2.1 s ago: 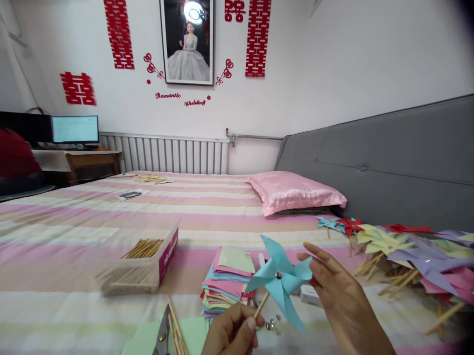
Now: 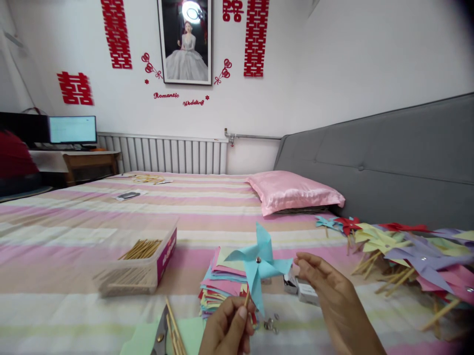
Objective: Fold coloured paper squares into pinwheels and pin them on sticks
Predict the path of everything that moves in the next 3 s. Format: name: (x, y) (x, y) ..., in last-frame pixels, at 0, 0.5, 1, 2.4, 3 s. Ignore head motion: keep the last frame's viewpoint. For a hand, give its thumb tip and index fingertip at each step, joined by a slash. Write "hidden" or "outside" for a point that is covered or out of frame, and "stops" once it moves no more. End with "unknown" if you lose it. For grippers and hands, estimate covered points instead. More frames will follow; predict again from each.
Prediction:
light blue paper pinwheel on a stick: (258, 261) (276, 276) (266, 266) (246, 254) (251, 256)
right hand: (299, 261)/(297, 255) (300, 264)/(295, 255) (284, 277)/(284, 277) (286, 274)/(286, 274) (285, 275)/(285, 273)

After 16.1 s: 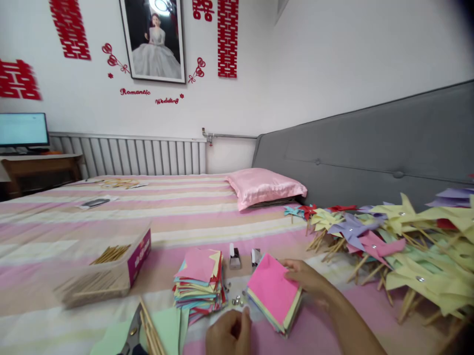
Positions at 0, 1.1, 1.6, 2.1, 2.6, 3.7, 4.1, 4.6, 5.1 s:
bright pink paper square: (273, 286) (279, 292) (269, 273) (269, 288) (260, 287) (250, 286) (261, 288) (265, 293) (270, 292)
small stack of coloured paper squares: (275, 298) (288, 286) stops
left hand: (245, 307)/(247, 332) (249, 274)/(250, 289) (262, 278)/(243, 262) unknown
right hand: (286, 276)/(273, 269) (284, 263)/(276, 265) (282, 259)/(277, 262) (277, 258)/(273, 253) (272, 271)/(263, 265) (269, 296)/(258, 295) (279, 297)/(273, 299) (277, 297)/(278, 300) (275, 291)/(281, 291)

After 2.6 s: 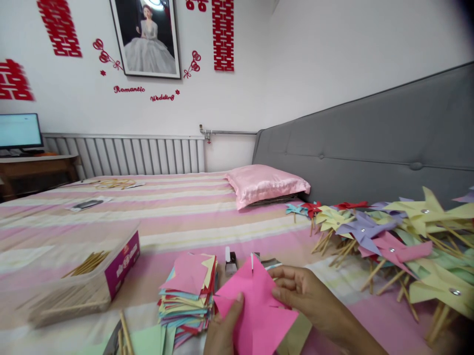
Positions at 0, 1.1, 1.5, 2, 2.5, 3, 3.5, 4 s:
bright pink paper square: (256, 308) (243, 306) (256, 311) (262, 317) (267, 315) (266, 315) (268, 318) (265, 316)
left hand: (243, 289)/(246, 281) (237, 291)/(229, 281) (243, 293)/(248, 294) (252, 299)/(262, 320) (259, 304)/(270, 318) (265, 312)/(273, 316) (268, 313)/(269, 328) (269, 315)/(267, 329)
right hand: (270, 289)/(260, 279) (267, 322)/(252, 321) (279, 323)/(271, 326) (276, 325)/(278, 328) (274, 314)/(282, 314) (276, 309)/(284, 312) (279, 314)/(285, 316) (277, 309)/(264, 277)

